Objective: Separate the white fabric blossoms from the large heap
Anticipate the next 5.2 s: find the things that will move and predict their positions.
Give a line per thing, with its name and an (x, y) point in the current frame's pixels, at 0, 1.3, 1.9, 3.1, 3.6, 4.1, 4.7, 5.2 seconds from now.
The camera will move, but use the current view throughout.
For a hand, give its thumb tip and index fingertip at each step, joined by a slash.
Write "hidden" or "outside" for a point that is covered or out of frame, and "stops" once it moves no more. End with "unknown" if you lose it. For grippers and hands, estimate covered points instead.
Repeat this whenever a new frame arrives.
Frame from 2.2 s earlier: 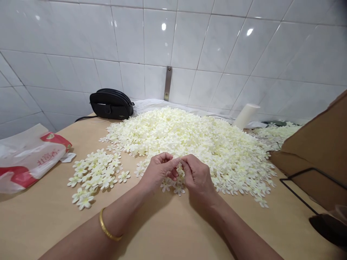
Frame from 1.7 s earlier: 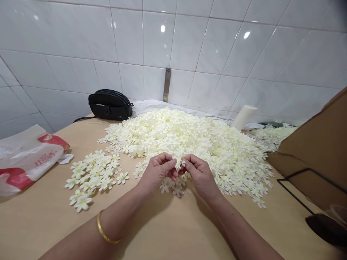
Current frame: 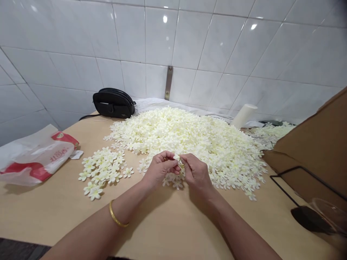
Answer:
white fabric blossom stack: (177, 159) (178, 157) (177, 159) (179, 160) (178, 160) (176, 158) (182, 163) (185, 166)
left hand: (180, 161)/(175, 158) (180, 159)/(177, 161) (181, 161)/(177, 162) (179, 161)/(177, 164) (179, 160)/(177, 164) (177, 159)/(174, 160) (184, 163)/(181, 168) (185, 166)/(182, 170)
right hand: (185, 161)/(177, 161) (185, 163)/(178, 162) (185, 164)/(177, 163) (204, 149)/(202, 148) (187, 159)/(182, 162) (184, 164)/(178, 163) (208, 143)/(208, 151) (208, 143)/(208, 155)

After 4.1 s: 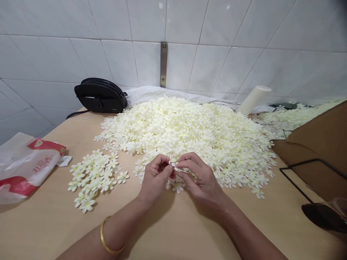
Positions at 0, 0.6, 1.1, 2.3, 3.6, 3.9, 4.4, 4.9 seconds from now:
white fabric blossom stack: (174, 165) (182, 170) (185, 173) (184, 171) (186, 170) (184, 169) (186, 168) (189, 170)
white fabric blossom: hidden (206, 148) (207, 155) hidden hidden hidden hidden hidden
left hand: (175, 165)/(171, 166) (183, 170)/(180, 175) (185, 173)/(181, 177) (186, 174)/(180, 176) (187, 171)/(184, 173) (188, 172)/(184, 174) (188, 172)/(185, 176) (188, 174)/(187, 179)
right hand: (184, 172)/(176, 171) (213, 143)/(212, 152) (213, 144)/(212, 157) (194, 163)/(191, 163) (192, 170)/(189, 177) (192, 170)/(190, 179) (206, 158)/(205, 162) (218, 153)/(211, 156)

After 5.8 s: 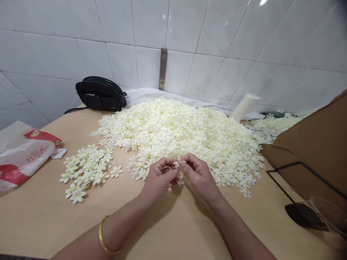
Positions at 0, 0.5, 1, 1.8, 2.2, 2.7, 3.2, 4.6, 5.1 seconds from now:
left hand: (180, 169)/(178, 167) (177, 165)/(174, 171) (177, 166)/(174, 172) (177, 165)/(177, 169) (175, 165)/(176, 170) (177, 167)/(173, 171) (173, 161)/(172, 173) (177, 165)/(174, 171) (177, 166)/(174, 172)
right hand: (181, 162)/(182, 168) (181, 160)/(181, 169) (182, 162)/(177, 159) (181, 167)/(174, 169) (181, 163)/(178, 168) (213, 146)/(209, 146) (184, 162)/(178, 164) (210, 148)/(207, 150) (210, 148)/(206, 147)

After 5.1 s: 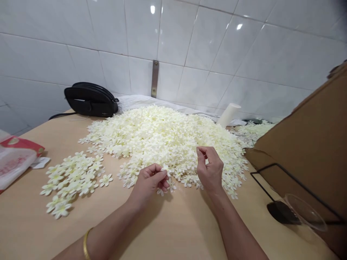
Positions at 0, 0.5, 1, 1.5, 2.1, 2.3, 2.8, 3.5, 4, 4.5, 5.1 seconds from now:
right hand: (199, 153)/(195, 152) (174, 171)/(168, 176) (174, 169)/(171, 176) (174, 171)/(173, 181) (173, 169)/(172, 178) (177, 165)/(176, 172) (182, 161)/(181, 164) (195, 156)/(190, 155) (174, 172)/(171, 181) (174, 170)/(170, 178) (187, 159)/(186, 163)

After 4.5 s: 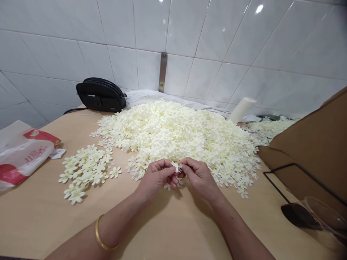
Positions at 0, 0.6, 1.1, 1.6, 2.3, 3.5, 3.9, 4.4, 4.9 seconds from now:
right hand: (181, 165)/(178, 172) (196, 154)/(195, 159) (214, 147)/(209, 149) (211, 149)/(206, 150) (207, 152)/(203, 152) (212, 149)/(209, 154) (208, 151)/(203, 150) (179, 168)/(171, 169) (181, 166)/(177, 174)

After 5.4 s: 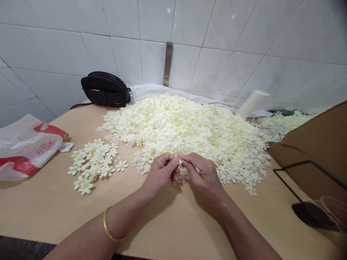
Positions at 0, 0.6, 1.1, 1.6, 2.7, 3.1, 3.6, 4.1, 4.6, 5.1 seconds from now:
white fabric blossom stack: (179, 163) (182, 160) (183, 162) (183, 161) (188, 153) hidden hidden hidden hidden hidden
white fabric blossom stack: (121, 165) (121, 165) (121, 165) (121, 165) (121, 165) (121, 165) (121, 165) (120, 168) (162, 196) (170, 200)
left hand: (181, 158)/(176, 168) (180, 157)/(178, 167) (183, 161)/(179, 166) (182, 160)/(179, 166) (186, 153)/(181, 159) (195, 137)/(191, 137) (97, 192)/(107, 188) (112, 179)/(113, 168) (158, 221)/(161, 198) (132, 223)/(142, 208)
right hand: (186, 162)/(176, 163) (191, 157)/(187, 162) (210, 146)/(206, 148) (217, 144)/(212, 141) (198, 156)/(203, 169) (203, 155)/(203, 164) (184, 172)/(186, 178) unknown

